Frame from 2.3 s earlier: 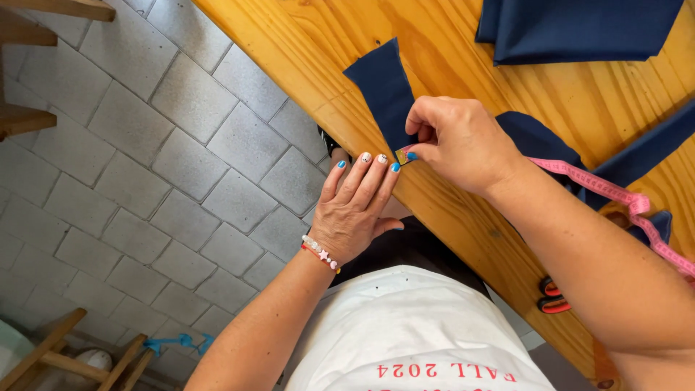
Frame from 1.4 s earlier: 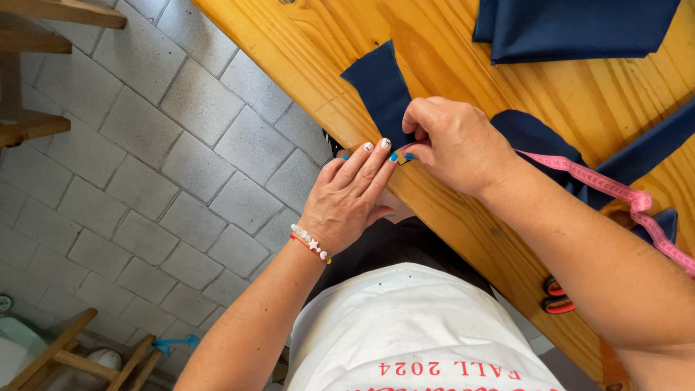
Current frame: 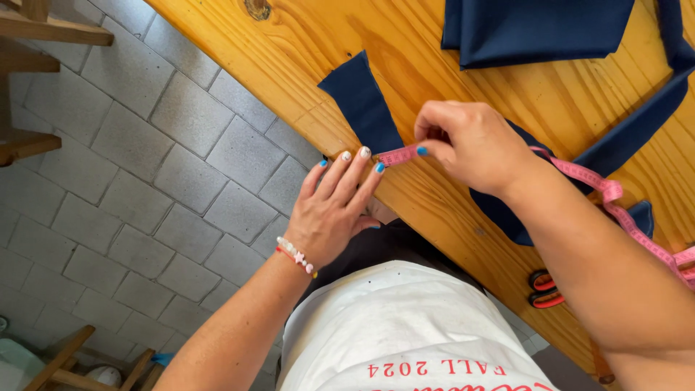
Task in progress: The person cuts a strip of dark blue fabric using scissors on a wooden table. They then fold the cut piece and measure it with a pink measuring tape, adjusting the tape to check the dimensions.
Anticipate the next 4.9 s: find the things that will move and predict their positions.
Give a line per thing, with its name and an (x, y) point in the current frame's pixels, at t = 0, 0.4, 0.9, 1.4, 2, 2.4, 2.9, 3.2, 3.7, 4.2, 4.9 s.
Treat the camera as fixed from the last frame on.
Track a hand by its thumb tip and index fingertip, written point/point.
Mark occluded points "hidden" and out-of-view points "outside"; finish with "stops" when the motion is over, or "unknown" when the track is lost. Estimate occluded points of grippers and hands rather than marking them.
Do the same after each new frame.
pink measuring tape: (576, 172) (575, 179) (566, 173) (557, 167) (552, 165) stops
left hand: (385, 223)/(382, 168) (407, 220)/(404, 204) (376, 201)/(371, 196) (358, 187)/(373, 166) (357, 187)/(373, 169) (375, 202)/(381, 170) (378, 207)/(383, 170) (377, 207)/(384, 170) stops
right hand: (423, 145)/(422, 137) (421, 206)/(423, 200) (412, 173)/(412, 173) (411, 148)/(417, 149) (406, 147)/(416, 146) (407, 147)/(416, 147) (409, 147)/(415, 146) (424, 138)/(431, 143) stops

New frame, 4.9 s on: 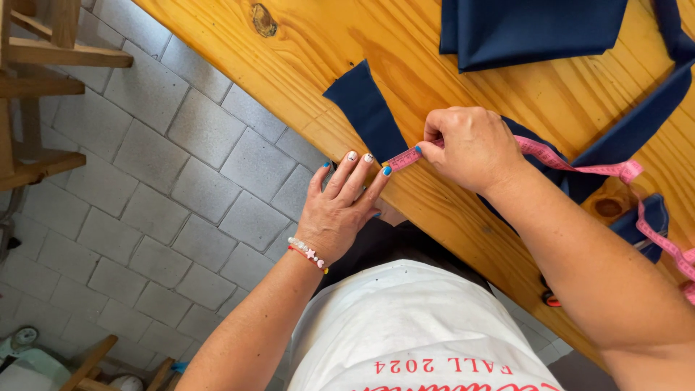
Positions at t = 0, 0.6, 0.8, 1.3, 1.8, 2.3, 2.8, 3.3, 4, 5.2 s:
pink measuring tape: (555, 161) (554, 162) (571, 176) (611, 183) (575, 213) (575, 213) (575, 213) (575, 213) (575, 213) (469, 88)
short flared dark blue fabric strip: (367, 111) (367, 111) (367, 111) (371, 117) (405, 156) (413, 163) (377, 127) (358, 107) stops
left hand: (380, 206)/(388, 174) (380, 209)/(389, 174) (372, 182)/(348, 139) (338, 96)/(331, 89) (408, 176)/(418, 158) (422, 196)/(429, 175) (278, 64)/(284, 59) (296, 70)/(277, 9) (321, 141)/(291, 40) (328, 155)/(307, 108)
right hand: (425, 140)/(435, 142) (425, 141)/(435, 144) (440, 155)/(449, 155) (503, 209)/(502, 201) (416, 183)/(415, 165) (416, 185)/(414, 177) (465, 195)/(464, 194) (438, 202)/(430, 174) (435, 213)/(441, 172) (346, 60)/(350, 62)

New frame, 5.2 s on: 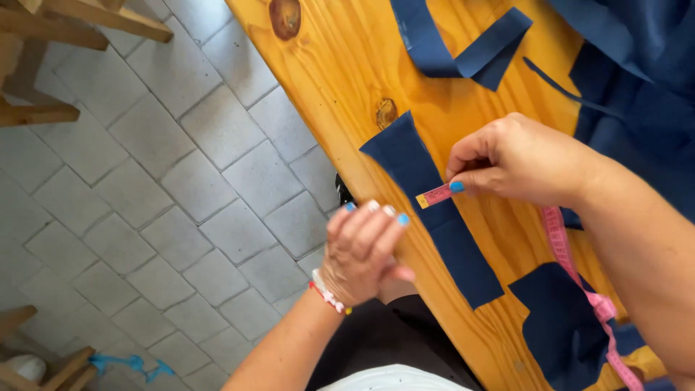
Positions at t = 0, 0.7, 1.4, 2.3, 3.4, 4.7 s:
pink measuring tape: (560, 244) (555, 241) (553, 243) (551, 250) stops
left hand: (414, 281)/(402, 221) (424, 286)/(415, 219) (430, 288)/(417, 217) (435, 286)/(419, 215) (447, 282)/(420, 215) (446, 283)/(416, 214)
right hand: (457, 186)/(458, 188) (443, 189)/(452, 185) (446, 188)/(451, 185) (454, 189)/(459, 182) (463, 181)/(479, 173) (461, 180)/(476, 174)

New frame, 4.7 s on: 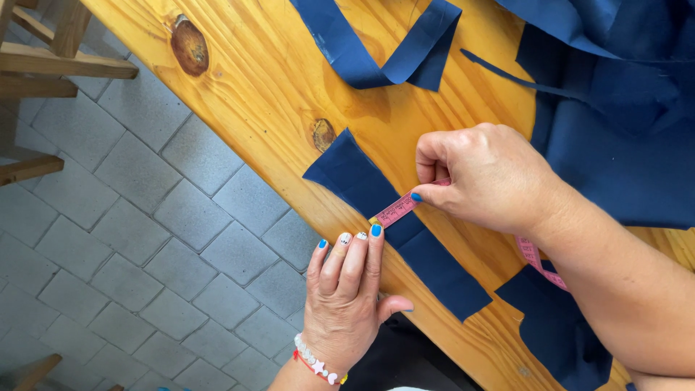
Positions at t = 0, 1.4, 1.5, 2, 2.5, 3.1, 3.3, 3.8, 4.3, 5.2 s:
pink measuring tape: (530, 253) (530, 256) (530, 256) (529, 256) (533, 261) (539, 268) stops
left hand: (416, 308)/(377, 236) (424, 300)/(374, 232) (425, 301)/(375, 232) (424, 298)/(376, 231) (417, 293)/(376, 234) (421, 295)/(377, 233) (408, 288)/(381, 231) (400, 290)/(385, 232) (412, 290)/(385, 234) (421, 287)/(385, 232)

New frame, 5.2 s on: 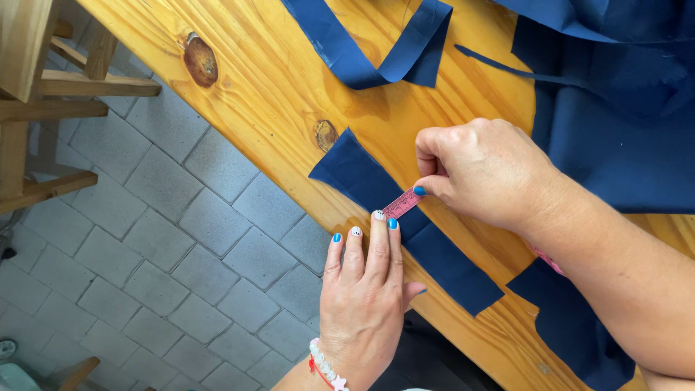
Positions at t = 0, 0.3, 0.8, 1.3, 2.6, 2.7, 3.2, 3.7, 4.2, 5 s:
pink measuring tape: (546, 261) (541, 255) (541, 255) (405, 203) (407, 202) (407, 203) (408, 202) (421, 195) (461, 277) (474, 263)
left hand: (430, 279)/(393, 226) (432, 282)/(390, 227) (430, 283)/(392, 228) (431, 271)/(396, 224) (449, 271)/(414, 214) (445, 265)/(414, 212) (448, 264)/(413, 210) (435, 294)/(423, 240) (435, 341)/(438, 312) (442, 327)/(428, 269)
right hand: (424, 185)/(435, 176) (423, 183)/(436, 173) (425, 184)/(436, 175) (423, 187)/(435, 175) (426, 186)/(436, 176) (427, 187)/(436, 176) (425, 188)/(437, 177) (429, 207)/(429, 183) (481, 273)/(490, 274) (499, 259)/(505, 265)

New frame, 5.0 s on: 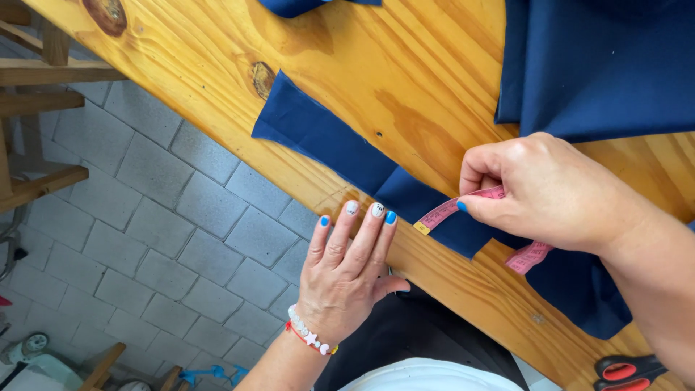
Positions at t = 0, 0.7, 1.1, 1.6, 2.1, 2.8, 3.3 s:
pink measuring tape: (445, 211) (430, 200) (428, 197) stops
left hand: (413, 282)/(394, 221) (402, 303)/(390, 232) (408, 301)/(396, 237) (417, 297)/(409, 234) (425, 289)/(410, 223) (430, 278)/(413, 225) (441, 264)/(428, 210)
right hand: (471, 203)/(478, 209) (452, 191)/(461, 197) (455, 183)/(462, 191) (454, 185)/(460, 190) (451, 181)/(457, 185) (451, 178)/(454, 180) (449, 178)/(455, 177)

